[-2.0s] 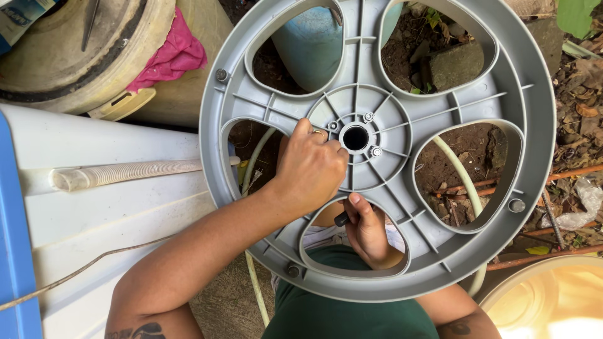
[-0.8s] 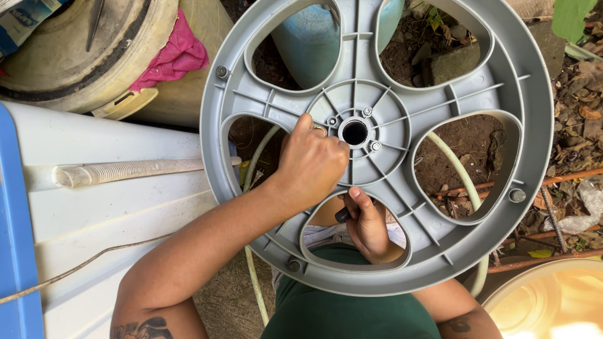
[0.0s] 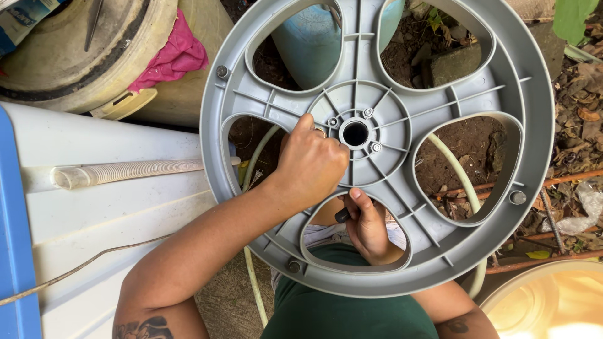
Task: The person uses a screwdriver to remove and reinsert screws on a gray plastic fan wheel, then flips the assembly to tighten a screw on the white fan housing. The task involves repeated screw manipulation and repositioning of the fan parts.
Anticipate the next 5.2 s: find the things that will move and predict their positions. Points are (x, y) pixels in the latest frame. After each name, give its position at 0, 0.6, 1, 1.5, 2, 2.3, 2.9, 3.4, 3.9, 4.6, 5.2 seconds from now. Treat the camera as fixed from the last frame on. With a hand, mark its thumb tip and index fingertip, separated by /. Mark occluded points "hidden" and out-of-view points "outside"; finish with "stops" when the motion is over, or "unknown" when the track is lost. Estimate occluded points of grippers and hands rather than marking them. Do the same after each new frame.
gray plastic fan base wheel with white pole: (367, 130) (367, 131) (367, 130) (370, 129) (359, 103) (339, 68) (332, 31) (324, 9) (332, 4) stops
black-handled screwdriver: (344, 216) (343, 216) (343, 214) (344, 213) (342, 188) (337, 150) (352, 94) hidden hidden (318, 172) (311, 174)
small metal nut: hidden hidden hidden hidden hidden hidden hidden hidden (291, 182) (312, 183) (303, 180)
left hand: (332, 160)/(329, 166) (336, 159)/(333, 166) (329, 158)/(326, 164) (335, 159)/(327, 166) (322, 127)/(326, 124) (323, 185)/(314, 143) (361, 143)/(351, 103) (368, 93)/(357, 42) (275, 168)/(268, 151) (313, 179)/(313, 174) (299, 171)/(305, 170)
right hand: (356, 191)/(354, 199) (354, 191)/(354, 199) (355, 190)/(355, 203) (356, 188)/(353, 198) (353, 156)/(358, 180) (346, 109)/(350, 120) (358, 52)/(364, 79) (357, 38)/(333, 41) (295, 154)/(290, 151) (310, 177)/(306, 171) (295, 177)/(298, 171)

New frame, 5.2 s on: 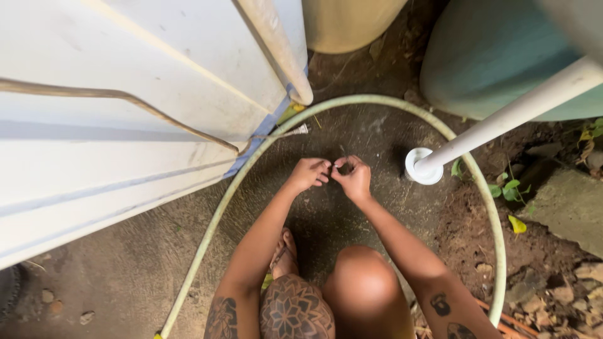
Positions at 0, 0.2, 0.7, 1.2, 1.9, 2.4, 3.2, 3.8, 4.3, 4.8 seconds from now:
gray plastic fan base wheel with white pole: (579, 28) (579, 28) (579, 28) outside (553, 106) (505, 151) (507, 184) (527, 179) (521, 169) (487, 157)
black-handled screwdriver: (345, 169) (342, 161) (430, 165) (490, 138) (597, 90) (553, 137) outside (422, 255) (422, 222) (403, 228)
small metal nut: (331, 167) (328, 156) (397, 129) hidden hidden hidden hidden hidden hidden hidden
left hand: (335, 157)/(339, 160) (336, 147)/(340, 156) (396, 122)/(397, 126) outside (500, 255)/(499, 241) (495, 162)/(486, 157) (513, 173)/(517, 174) (515, 130)/(523, 127) (496, 152)/(502, 153) (455, 159)/(468, 154)
right hand: (327, 159)/(335, 156) (323, 154)/(330, 149) (389, 142)/(407, 125) outside (572, 131)/(593, 101) (513, 179)/(529, 135) outside (451, 229)/(441, 229) (479, 205)/(468, 208) (452, 206)/(443, 217)

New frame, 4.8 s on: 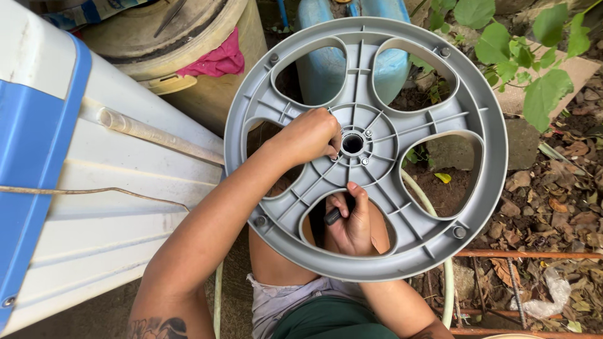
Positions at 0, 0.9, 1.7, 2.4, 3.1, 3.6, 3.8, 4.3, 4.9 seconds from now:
gray plastic fan base wheel with white pole: (360, 145) (366, 139) (383, 138) (378, 139) (373, 141) (368, 139) (368, 140) (361, 138) (367, 141)
black-handled screwdriver: (334, 215) (395, 227) (382, 111) hidden hidden hidden (359, 201) (350, 211) (357, 209)
left hand: (330, 155)/(334, 149) (339, 155)/(344, 153) (351, 146)/(358, 152) (349, 149)/(356, 151) (345, 150)/(353, 152) (341, 152)/(344, 155) (339, 152)/(343, 156) (330, 152)/(345, 155) (335, 150)/(340, 153)
right hand: (353, 184)/(353, 194) (407, 194)/(404, 197) (377, 141)/(373, 131) unknown

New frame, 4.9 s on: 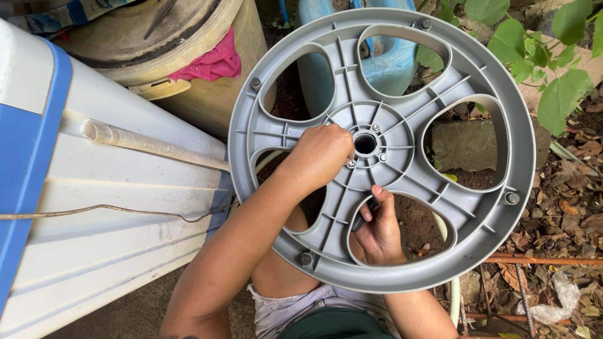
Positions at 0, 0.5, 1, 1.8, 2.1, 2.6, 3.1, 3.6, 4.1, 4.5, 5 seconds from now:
gray plastic fan base wheel with white pole: (374, 145) (370, 151) (370, 149) (366, 150) (365, 149) (365, 149) stops
left hand: (340, 155)/(346, 158) (342, 167)/(349, 166) (337, 160)/(338, 161) (332, 164)/(350, 166) (341, 171)/(334, 166) (338, 167)/(340, 166) (335, 163)/(348, 165) (332, 163)/(338, 167) (339, 166)/(333, 166) (337, 168)/(332, 165) (334, 160)/(342, 163)
right hand: (376, 187)/(372, 192) (372, 194)/(370, 204) (371, 192)/(370, 201) (368, 193)/(366, 201) (367, 192)/(365, 202) (368, 192)/(366, 202) (367, 191)/(365, 202) (366, 190)/(364, 199) stops

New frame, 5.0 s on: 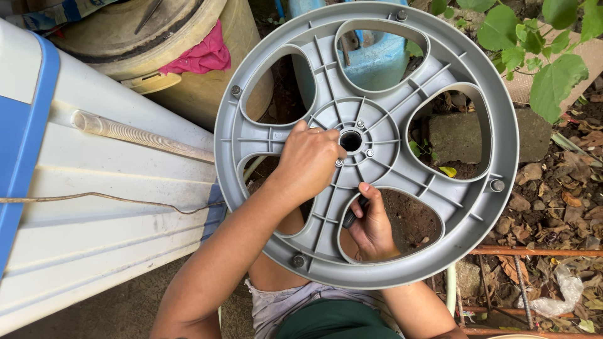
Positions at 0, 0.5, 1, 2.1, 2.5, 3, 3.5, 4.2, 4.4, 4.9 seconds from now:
left hand: (331, 157)/(339, 160) (334, 163)/(328, 162) (330, 162)/(326, 161) (322, 166)/(340, 163) (320, 164)/(335, 159) (318, 163)/(334, 157) (322, 164)/(338, 160) (317, 164)/(332, 157) stops

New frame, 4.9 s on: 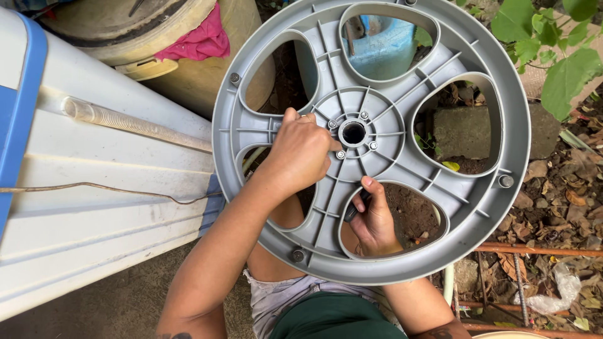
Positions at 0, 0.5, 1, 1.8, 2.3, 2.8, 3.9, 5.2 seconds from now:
gray plastic fan base wheel with white pole: (364, 134) (364, 134) (364, 134) (365, 131) (368, 132) (370, 132) (357, 129) (347, 132)
left hand: (320, 156)/(338, 149) (320, 156)/(340, 148) (322, 161)/(338, 152) (323, 158)/(337, 152) (326, 157)/(344, 149) (329, 158)/(346, 156) (353, 154)/(364, 137) (348, 142)/(347, 139)

